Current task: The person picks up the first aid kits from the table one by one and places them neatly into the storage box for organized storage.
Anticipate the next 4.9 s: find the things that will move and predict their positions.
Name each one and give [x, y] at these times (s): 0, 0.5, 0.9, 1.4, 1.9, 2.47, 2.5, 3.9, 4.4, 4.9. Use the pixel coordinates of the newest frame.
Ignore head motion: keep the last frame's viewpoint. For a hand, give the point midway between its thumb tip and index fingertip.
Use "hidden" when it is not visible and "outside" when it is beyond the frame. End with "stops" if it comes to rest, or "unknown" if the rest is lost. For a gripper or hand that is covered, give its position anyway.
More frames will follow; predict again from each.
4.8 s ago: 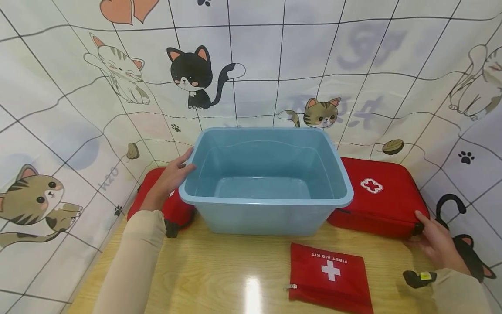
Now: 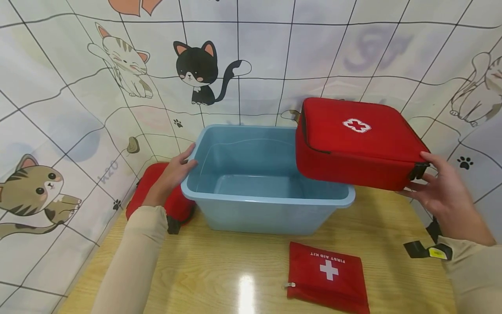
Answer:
large rectangular red first aid bag: [358, 142] [329, 144] [311, 144] [301, 147] [290, 153] [277, 182] stops
right hand: [424, 152] [393, 148] [373, 145] [367, 147] [351, 153] [360, 163] [361, 163] [337, 225] [333, 246] [330, 254]

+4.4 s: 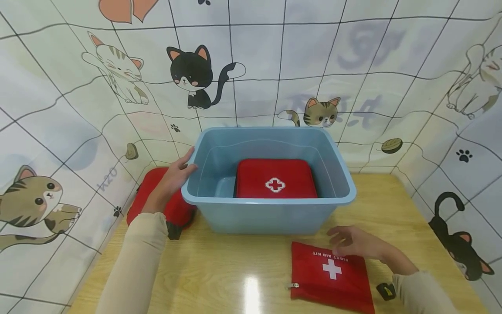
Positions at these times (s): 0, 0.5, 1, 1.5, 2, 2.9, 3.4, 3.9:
flat red first aid pouch: [331, 276] [332, 275] [330, 276] [331, 276] [326, 267] [325, 250] [320, 224] [320, 180]
right hand: [333, 245] [331, 253] [331, 256] [331, 252] [329, 242] [333, 223] [336, 197] [344, 163]

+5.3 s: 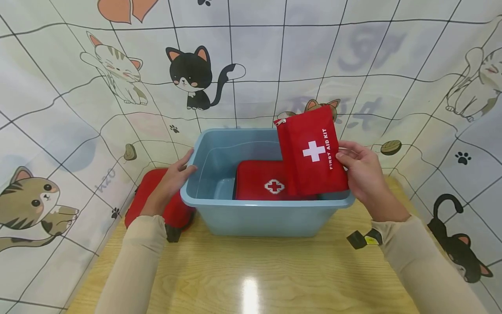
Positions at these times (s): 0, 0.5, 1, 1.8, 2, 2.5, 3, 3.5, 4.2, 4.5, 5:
flat red first aid pouch: [311, 152] [308, 155] [301, 181] stops
left hand: [196, 158] [196, 158] [196, 157] [197, 157] [197, 157] [184, 152] [166, 176] [153, 195] [149, 201] unknown
right hand: [339, 144] [333, 148] [336, 147] [338, 165] [335, 169] stops

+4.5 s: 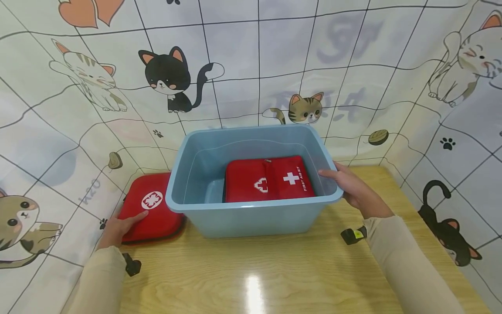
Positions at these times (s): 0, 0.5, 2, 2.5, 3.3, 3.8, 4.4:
square red hard-shell first aid case: [151, 208] [151, 208] [153, 204] [141, 185] [121, 156] [128, 149] [168, 148]

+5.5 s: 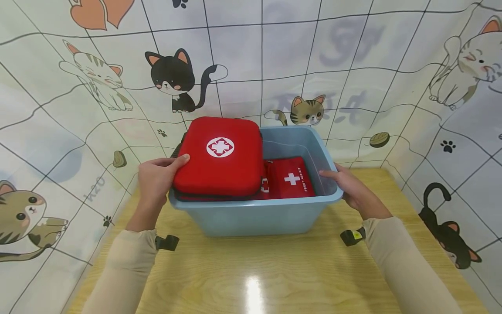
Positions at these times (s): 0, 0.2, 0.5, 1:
square red hard-shell first aid case: [220, 157] [223, 158] [227, 161] [232, 178]

